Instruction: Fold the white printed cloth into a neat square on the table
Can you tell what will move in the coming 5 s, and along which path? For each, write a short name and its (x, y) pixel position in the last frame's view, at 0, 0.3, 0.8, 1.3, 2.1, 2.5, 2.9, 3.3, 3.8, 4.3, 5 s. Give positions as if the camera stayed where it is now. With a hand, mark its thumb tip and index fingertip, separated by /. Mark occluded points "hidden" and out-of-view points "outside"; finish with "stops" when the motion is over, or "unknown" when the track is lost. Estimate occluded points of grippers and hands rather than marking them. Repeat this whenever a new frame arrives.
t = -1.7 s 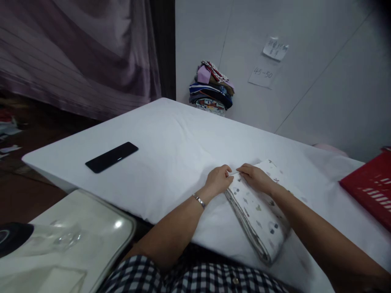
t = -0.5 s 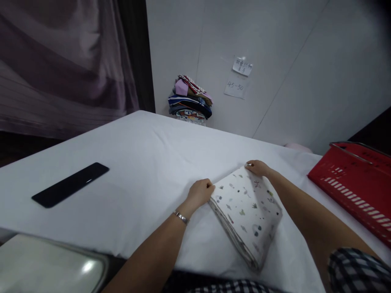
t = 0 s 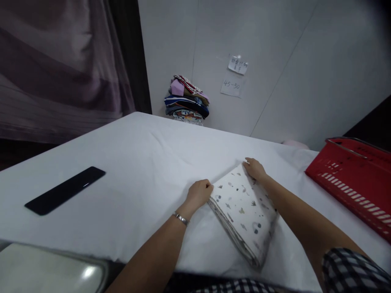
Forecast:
white printed cloth: (246, 208) (243, 210) (245, 208) (245, 204) (249, 195) (250, 193) (248, 196) stops
left hand: (211, 186)/(211, 192) (211, 186)/(211, 192) (211, 186)/(211, 191) (212, 186)/(212, 184) (222, 201)/(219, 196) (221, 202)/(220, 203) (222, 202)/(220, 204) (224, 203)/(222, 208) (221, 203)/(221, 208) (221, 203)/(221, 208) (227, 202)/(225, 207)
right hand: (244, 163)/(244, 160) (235, 167)/(234, 168) (230, 176)/(230, 168) (274, 192)/(277, 186) (250, 173)/(250, 166) (232, 192)/(228, 181) (227, 165)/(228, 169) (227, 170)/(227, 171) (229, 172)/(223, 169) (230, 170)/(222, 172) (232, 168)/(229, 171)

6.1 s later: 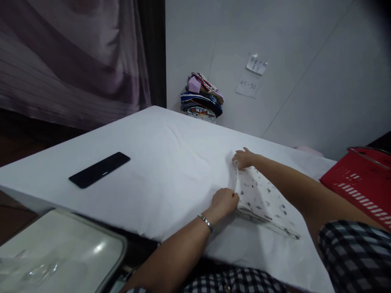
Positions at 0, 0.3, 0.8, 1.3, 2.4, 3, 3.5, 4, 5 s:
white printed cloth: (261, 195) (261, 195) (260, 195) (263, 189) (273, 195) (275, 192) (271, 192) (274, 193) (275, 194)
left hand: (235, 195)/(234, 201) (235, 196)/(233, 201) (236, 195)/(232, 200) (237, 194)/(232, 195) (251, 200)/(243, 204) (240, 162)/(236, 156) (238, 160)/(239, 159) (238, 163)/(237, 161) (267, 197)/(262, 195)
right hand: (240, 168)/(232, 163) (240, 164)/(235, 155) (241, 161)/(242, 154) (238, 180)/(237, 170) (285, 199)/(282, 187) (260, 227)/(257, 211) (261, 225)/(249, 213) (260, 226)/(248, 217) (320, 235)/(316, 225)

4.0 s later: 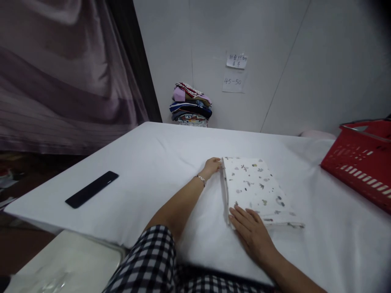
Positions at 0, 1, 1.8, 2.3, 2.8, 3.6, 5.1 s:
left hand: (221, 163)/(221, 161) (243, 195)/(240, 193) (247, 218)/(245, 217) (248, 222)/(244, 220) (247, 227)/(243, 223) (226, 185)/(222, 190) (226, 188)/(226, 192)
right hand: (240, 227)/(227, 218) (306, 230)/(302, 219) (300, 224)/(295, 210) (301, 224)/(293, 213) (298, 216)/(294, 199) (234, 208)/(237, 207) (233, 205)/(233, 202)

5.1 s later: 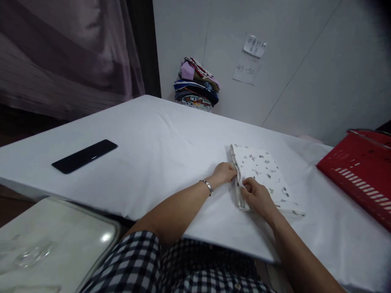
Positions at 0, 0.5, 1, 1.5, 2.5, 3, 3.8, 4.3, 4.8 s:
left hand: (235, 174)/(234, 178) (233, 175)/(232, 180) (233, 170)/(231, 173) (233, 160)/(229, 159) (230, 154)/(230, 155) (229, 152)/(230, 154) (230, 151)/(226, 148) (230, 151)/(226, 148) (239, 153)/(241, 148)
right hand: (244, 189)/(243, 187) (241, 190)/(241, 188) (242, 188)/(242, 188) (242, 189)/(242, 188) (236, 148)/(235, 143) (235, 148)/(235, 146) (230, 161)/(231, 150) (225, 181)/(225, 166) (224, 181)/(222, 166)

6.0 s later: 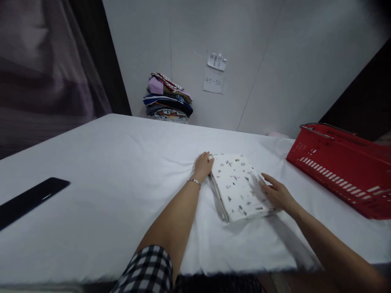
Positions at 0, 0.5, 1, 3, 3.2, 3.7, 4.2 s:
white printed cloth: (239, 184) (240, 185) (249, 180) (251, 177) (253, 176) (250, 181) (229, 187)
left hand: (213, 159)/(210, 152) (212, 162)/(208, 152) (220, 163)/(214, 170) (215, 165)/(212, 170) (219, 169)/(213, 173) (218, 175)/(212, 176) (190, 189)/(186, 183)
right hand: (260, 183)/(259, 175) (251, 177)/(250, 174) (247, 163)/(245, 156) (229, 187)/(222, 172) (229, 187)/(221, 172) (274, 185)/(275, 175) (263, 196)/(264, 182)

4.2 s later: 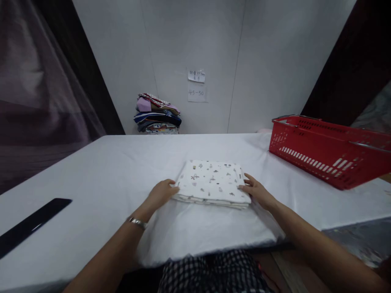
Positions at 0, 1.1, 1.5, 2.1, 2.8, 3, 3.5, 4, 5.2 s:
white printed cloth: (213, 181) (206, 185) (206, 186) (205, 186) (204, 187) stops
left hand: (178, 189)/(175, 185) (185, 187)/(180, 176) (220, 212)/(221, 193) (219, 209)/(222, 196) (216, 206)/(220, 198) (215, 204)/(219, 197) (213, 206)/(218, 199) (211, 204)/(217, 197) (229, 208)/(234, 198)
right hand: (241, 184)/(244, 173) (241, 194)/(240, 192) (241, 203)/(245, 213) (238, 202)/(246, 212) (234, 203)/(245, 212) (235, 199)/(246, 208) (235, 200)/(244, 211) (234, 201)/(246, 208) (234, 196)/(242, 208)

